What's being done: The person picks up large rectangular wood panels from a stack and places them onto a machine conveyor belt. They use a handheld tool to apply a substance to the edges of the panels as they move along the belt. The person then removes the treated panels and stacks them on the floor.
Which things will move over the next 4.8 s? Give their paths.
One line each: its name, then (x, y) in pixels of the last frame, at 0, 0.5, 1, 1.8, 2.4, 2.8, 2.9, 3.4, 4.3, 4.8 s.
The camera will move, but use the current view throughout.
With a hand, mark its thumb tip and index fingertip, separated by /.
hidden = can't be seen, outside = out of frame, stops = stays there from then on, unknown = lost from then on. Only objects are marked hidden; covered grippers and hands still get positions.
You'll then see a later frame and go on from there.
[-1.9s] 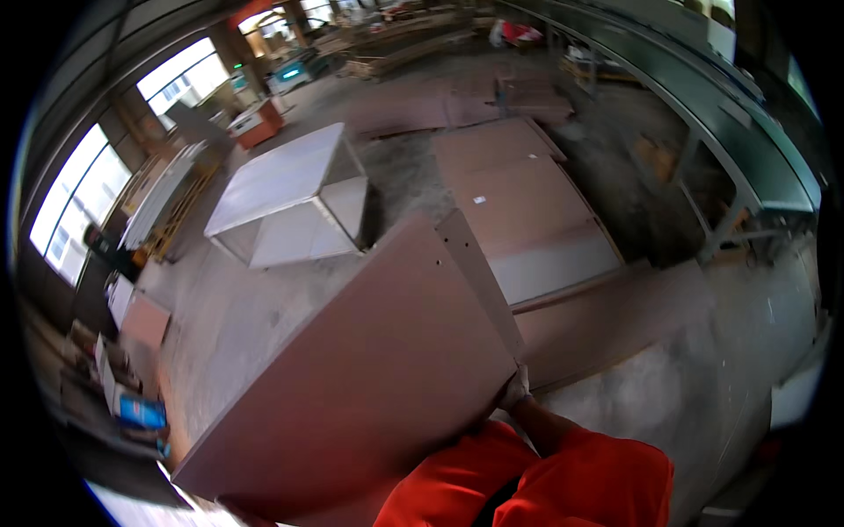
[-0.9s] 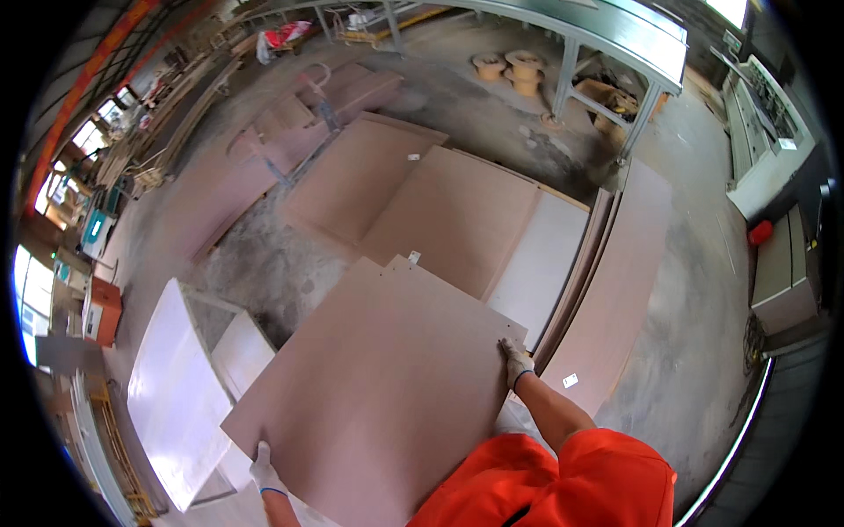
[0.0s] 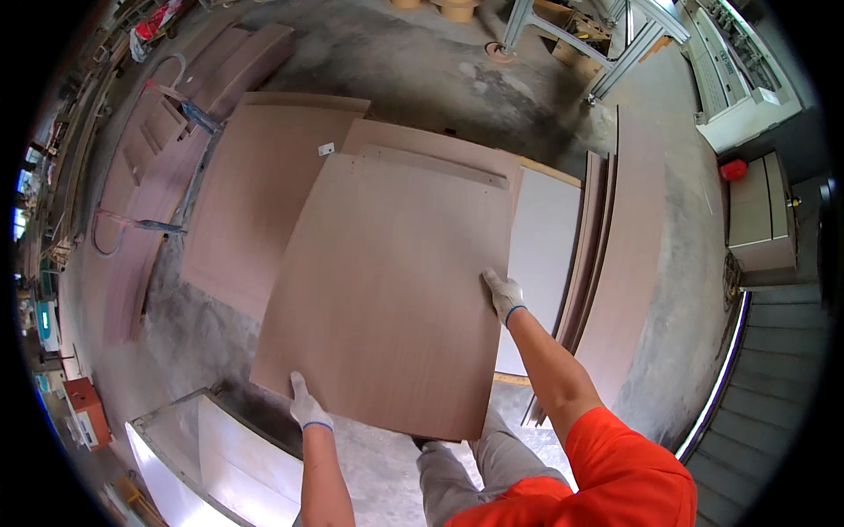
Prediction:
pair of wide brown wood panels: (393, 290) (404, 270) (433, 253) stops
bundle of long narrow brown panels: (630, 263) (630, 263) (630, 263) (630, 263) (599, 285) (604, 300) (606, 300) (597, 296) (544, 291) (544, 282)
left hand: (293, 374)/(304, 376) (321, 349)/(333, 347) (345, 418)/(345, 415) (509, 458)/(499, 453) (540, 392)/(520, 385) (577, 399)/(560, 392) (581, 399)/(563, 393) (557, 400)/(544, 397) (481, 404)/(469, 396) (480, 416)/(464, 414)
right hand: (485, 269)/(493, 276) (491, 297)/(491, 299) (484, 475)/(490, 477) (582, 491)/(577, 494) (596, 405)/(594, 404) (623, 387)/(620, 383) (625, 387)/(623, 383) (616, 379)/(614, 371) (565, 375)/(564, 368) (572, 348)/(572, 340)

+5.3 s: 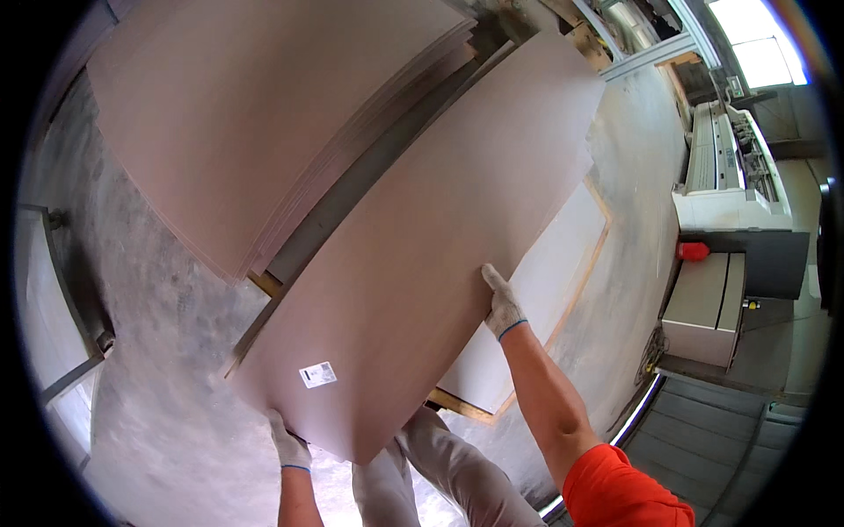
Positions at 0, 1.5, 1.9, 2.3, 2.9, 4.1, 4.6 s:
bundle of long narrow brown panels: (422, 237) (463, 243) (438, 274) (434, 266) (461, 221) (466, 104) (466, 104)
left hand: (267, 409)/(277, 394) (312, 422)/(310, 417) (248, 408)/(250, 403) (253, 412)/(254, 405) (243, 409)/(249, 407) unknown
right hand: (483, 265)/(479, 263) (467, 324)/(465, 320) (493, 290)/(485, 289) (499, 264)/(493, 264) (464, 290)/(466, 289) (702, 352)/(691, 349) (705, 313)/(700, 318)

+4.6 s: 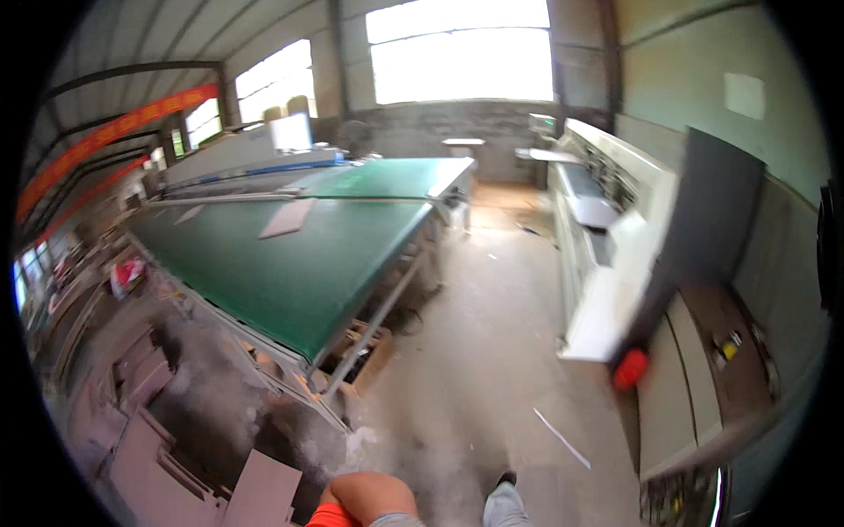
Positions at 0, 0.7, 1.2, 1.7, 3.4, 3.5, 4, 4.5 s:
square brown drilled panel with label: (554, 155) (554, 155) (554, 155) (554, 155) (550, 154) (550, 156) (540, 152) (530, 166)
left hand: outside (520, 229)/(523, 223) (520, 169)/(520, 165) (520, 148)/(514, 151) (520, 143)/(519, 144) (521, 149)/(521, 151) (525, 162)/(525, 161) (539, 172)/(541, 176)
right hand: outside (581, 321)/(583, 327) (560, 281)/(564, 289) (548, 208)/(552, 213) (546, 170)/(544, 176) (546, 173)/(546, 177) (535, 178)/(534, 181) (515, 178)/(512, 184)

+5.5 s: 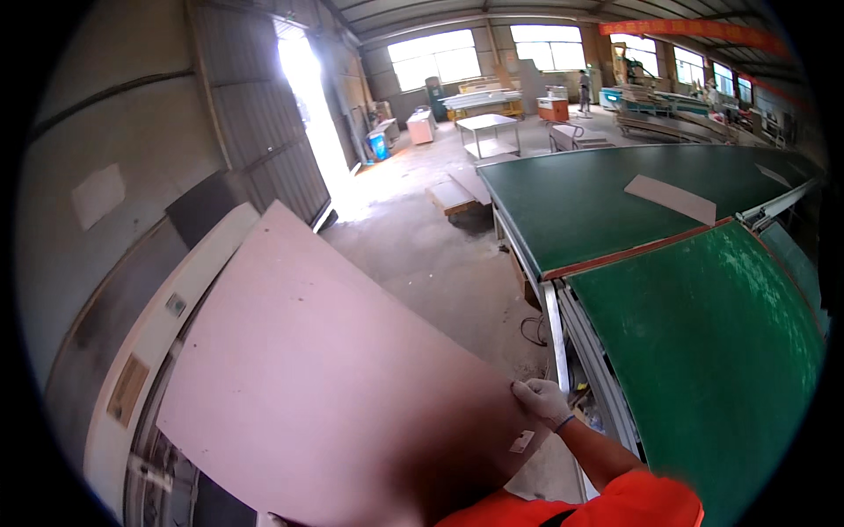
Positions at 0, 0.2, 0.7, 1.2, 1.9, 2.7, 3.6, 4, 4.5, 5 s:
square brown drilled panel with label: (330, 382) (382, 250) (396, 156) (381, 139) (358, 137) (378, 124) (425, 111) (448, 106) (483, 113) (510, 118)
left hand: (268, 495)/(279, 482) (274, 422)/(285, 413) (303, 297)/(312, 304) (315, 229)/(322, 232) (315, 200)/(317, 204) (344, 159)/(347, 163) (408, 127)/(410, 129) (446, 116)/(446, 118) (494, 119)/(495, 121) (527, 125)/(527, 126)
right hand: (517, 386)/(522, 400) (527, 341)/(529, 357) (486, 238)/(486, 249) (445, 190)/(446, 200) (403, 165)/(405, 170) (411, 147)/(410, 153) (442, 138)/(442, 142) (458, 135)/(456, 139) (480, 142)/(478, 146) (494, 146)/(492, 149)

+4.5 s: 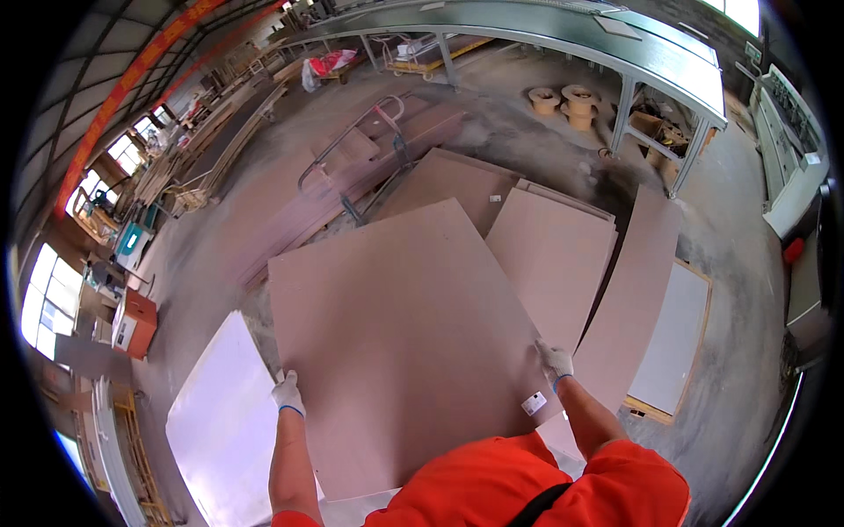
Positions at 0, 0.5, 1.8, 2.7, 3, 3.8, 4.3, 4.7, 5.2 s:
square brown drilled panel with label: (402, 343) (395, 242) (449, 190) (456, 209) (456, 209) hidden hidden hidden hidden
left hand: (292, 370)/(289, 375) (326, 240)/(320, 250) (401, 202)/(396, 202) (379, 259)/(374, 257) (484, 342)/(481, 343) unknown
right hand: (538, 342)/(539, 358) (507, 305)/(507, 320) (482, 268)/(492, 271) (396, 386)/(389, 392) (459, 443)/(460, 446) outside (711, 521)/(706, 523) (726, 464)/(719, 470) (799, 339)/(797, 343)

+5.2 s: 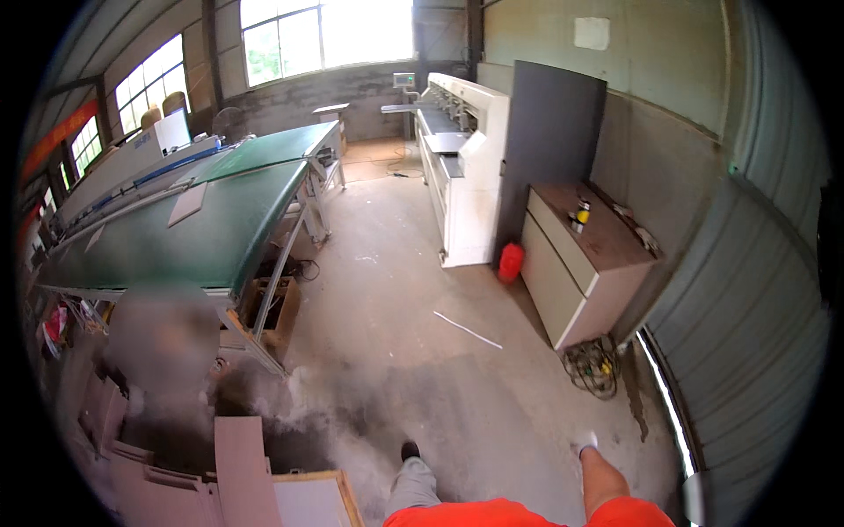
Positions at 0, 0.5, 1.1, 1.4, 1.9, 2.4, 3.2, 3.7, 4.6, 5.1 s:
blue air blow gun with hose: (398, 174) (398, 174) (398, 174) (398, 174) (398, 174) (398, 174) (398, 174) (392, 170) (388, 121) (345, 112)
left hand: (366, 512)/(367, 517) (338, 348)/(338, 351) (327, 292)/(321, 299) (328, 235)/(321, 239) (351, 181)/(349, 186) (346, 181)/(345, 184) (383, 179)/(383, 182) (384, 163)/(385, 163) (339, 130)/(341, 131) (331, 127)/(333, 128)
right hand: (568, 439)/(570, 441) (457, 374)/(466, 380) (415, 232)/(420, 238) (408, 215)/(412, 222) (408, 189)/(413, 195) (408, 143)/(413, 145) (422, 129)/(426, 122) (422, 129)/(425, 121) (380, 117)/(379, 118) (343, 111)/(343, 112)

